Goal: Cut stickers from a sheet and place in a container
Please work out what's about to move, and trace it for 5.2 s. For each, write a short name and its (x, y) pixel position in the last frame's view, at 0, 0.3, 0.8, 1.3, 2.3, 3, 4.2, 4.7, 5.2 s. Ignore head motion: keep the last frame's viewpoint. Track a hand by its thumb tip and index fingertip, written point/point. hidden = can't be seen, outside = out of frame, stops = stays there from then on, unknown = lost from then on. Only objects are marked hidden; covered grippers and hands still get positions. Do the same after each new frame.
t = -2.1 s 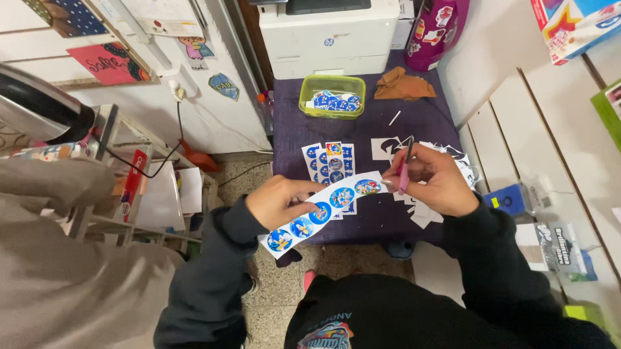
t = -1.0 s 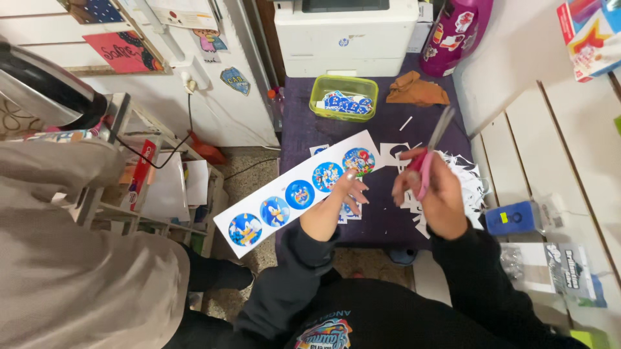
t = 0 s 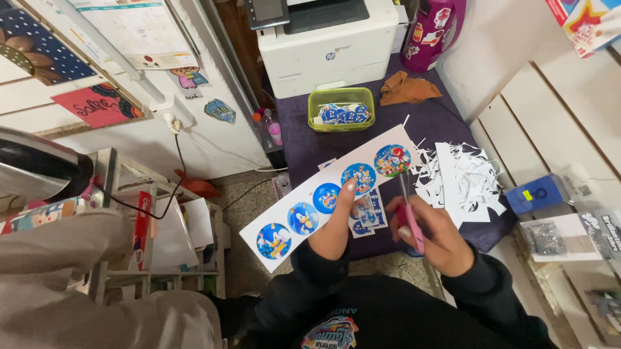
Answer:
pink-handled scissors: (408, 207) (403, 222) (414, 206) (415, 204) (372, 206) (383, 221) (399, 210) stops
Sonic sticker strip: (328, 197) (333, 204) (352, 198) (360, 199) (335, 207) (334, 199) (357, 196) stops
Sonic group sticker with red character: hidden hidden hidden hidden (369, 186) (373, 199) stops
left hand: (354, 180)/(352, 189) (366, 186)/(369, 211) (379, 180)/(382, 195) (383, 184)/(387, 194) (341, 208)/(335, 216) (348, 195)/(358, 199) (367, 194)/(375, 204) (371, 194)/(379, 207) (371, 192)/(379, 213)
right hand: (397, 228)/(387, 213) (397, 242)/(387, 231) (410, 223)/(399, 214) (412, 223)/(403, 218) (372, 215)/(369, 216) (383, 239)/(374, 231) (399, 227)/(388, 222) stops

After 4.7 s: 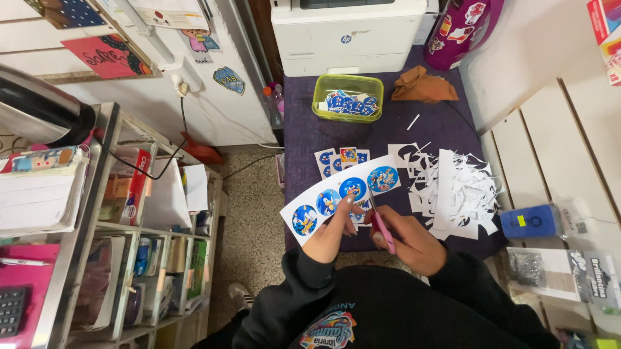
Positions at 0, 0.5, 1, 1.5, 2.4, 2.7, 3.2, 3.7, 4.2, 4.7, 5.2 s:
pink-handled scissors: (377, 217) (377, 217) (375, 214) (365, 209) (354, 225) (366, 226) (375, 226) (374, 229) (373, 227) (373, 225) (378, 222)
Sonic sticker strip: (341, 196) (341, 196) (342, 199) (336, 196) (310, 184) (325, 182) (345, 196) (343, 199) (341, 197) (343, 196) (351, 200)
left hand: (352, 196)/(360, 210) (352, 195)/(359, 216) (352, 200)/(358, 219) (348, 199)/(351, 213) (315, 189)/(313, 198) (333, 193)/(329, 198) (353, 205)/(350, 208) (352, 206)/(351, 214) (350, 206)/(348, 211) (352, 207)/(350, 212) (360, 211)/(358, 219)
right hand: (374, 235)/(364, 228) (373, 235)/(366, 230) (371, 232)/(364, 225) (358, 219)/(354, 221) (349, 236)/(345, 228) (362, 247)/(352, 233) (370, 247)/(361, 238) (367, 246)/(357, 241) (368, 246)/(358, 240) (368, 244)/(360, 238) (372, 243)/(364, 234)

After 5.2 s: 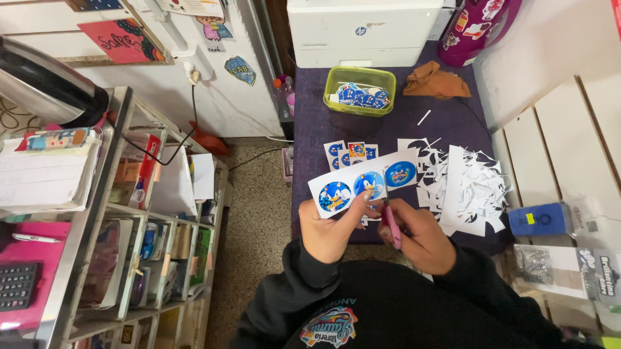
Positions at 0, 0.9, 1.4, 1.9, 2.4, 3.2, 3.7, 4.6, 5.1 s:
pink-handled scissors: (389, 209) (392, 208) (387, 197) (367, 199) (371, 209) (379, 208) (380, 204) stops
Sonic sticker strip: (365, 184) (367, 191) (351, 179) (344, 187) (347, 160) (367, 173) (372, 179) stops
blue round logo sticker: hidden hidden (395, 172) (368, 190) stops
left hand: (374, 195)/(371, 204) (373, 205)/(369, 207) (348, 194)/(343, 187) (337, 191)/(335, 193) (340, 174)/(337, 174) (361, 187)/(357, 185) (365, 191)/(361, 189) stops
right hand: (382, 230)/(374, 221) (384, 227)/(375, 226) (380, 210)/(376, 216) (364, 206)/(364, 209) (365, 226)/(359, 217) (374, 225)/(367, 223) (373, 223)/(368, 219) (372, 219)/(368, 215) (376, 218)/(367, 218)

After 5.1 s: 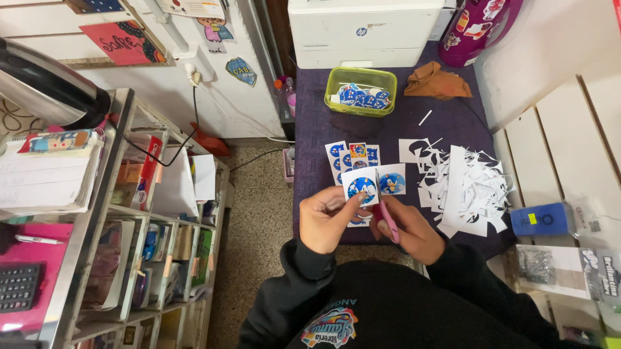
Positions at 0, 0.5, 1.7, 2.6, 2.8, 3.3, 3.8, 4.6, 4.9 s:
pink-handled scissors: (382, 206) (378, 211) (381, 204) (395, 174) (405, 168) (408, 214) (417, 221) (412, 218) (409, 217)
Sonic sticker strip: (373, 185) (366, 182) (361, 190) (352, 175) (360, 179) (360, 192) (383, 197) (376, 193) (376, 194)
light blue Sonic face sticker: hidden hidden (388, 184) (367, 210) (367, 210) hidden hidden hidden hidden
left hand: (366, 197)/(364, 194) (361, 194)/(357, 191) (367, 200)/(364, 198) (358, 179)/(352, 178) (363, 186)/(360, 183) (378, 193)/(373, 187) (397, 202)/(394, 197) (393, 201)/(391, 197) (391, 188)/(390, 199)
right hand: (378, 221)/(369, 222) (373, 226)/(363, 223) (375, 218)/(366, 217) (377, 188)/(383, 171) (382, 187)/(389, 173) (404, 240)/(386, 224) (413, 242)/(399, 237) (406, 235)/(393, 228) (405, 238)/(390, 228)

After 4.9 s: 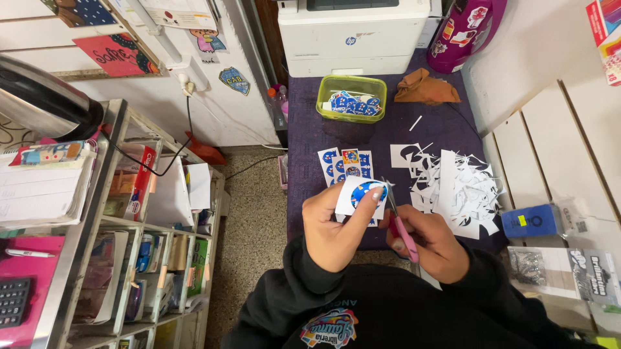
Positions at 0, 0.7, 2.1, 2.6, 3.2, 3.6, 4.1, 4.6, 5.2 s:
pink-handled scissors: (397, 219) (403, 223) (408, 227) (415, 225) (415, 222) (417, 224) stops
Sonic sticker strip: (363, 197) (368, 200) (381, 202) (389, 202) (390, 190) (394, 197) (392, 197) (396, 200) (396, 201)
left hand: (377, 191)/(377, 202) (385, 196)/(376, 215) (390, 199)/(376, 216) (401, 199)/(382, 218) (398, 192)/(388, 210) (404, 197)/(396, 210) (398, 199)/(378, 222) (401, 200)/(391, 220) (398, 203)/(380, 228)
right hand: (393, 240)/(379, 231) (400, 242)/(385, 231) (400, 248)/(391, 242) (407, 245)/(396, 236) (407, 243)/(396, 232) (408, 244)/(399, 238) (404, 244)/(404, 244) (410, 250)/(396, 230) (408, 250)/(394, 223)

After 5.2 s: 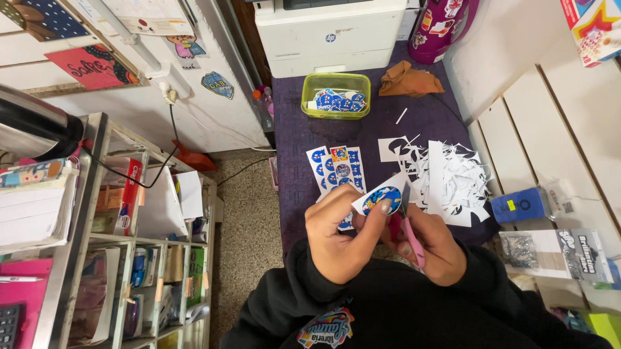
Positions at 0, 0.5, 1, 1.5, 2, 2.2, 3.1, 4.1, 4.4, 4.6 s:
Sonic sticker strip: (382, 198) (383, 196) (378, 202) (375, 207) (381, 195) (375, 196) (382, 184) (378, 186) (374, 181) (383, 188)
left hand: (385, 199)/(369, 226) (386, 197)/(376, 222) (379, 200)/(372, 219) (379, 207)/(349, 234) (387, 194)/(370, 222) (383, 197)/(368, 219) (391, 190)/(366, 219) (383, 189)/(362, 215) (376, 184)/(360, 210) (384, 190)/(371, 214)
right hand: (400, 245)/(384, 218) (399, 244)/(384, 220) (397, 246)/(398, 243) (398, 250)/(397, 245) (398, 239)/(402, 237) (394, 238)/(392, 236) (396, 233)/(391, 223) (396, 232)/(390, 224) (392, 232)/(385, 226) (399, 237)/(396, 235)

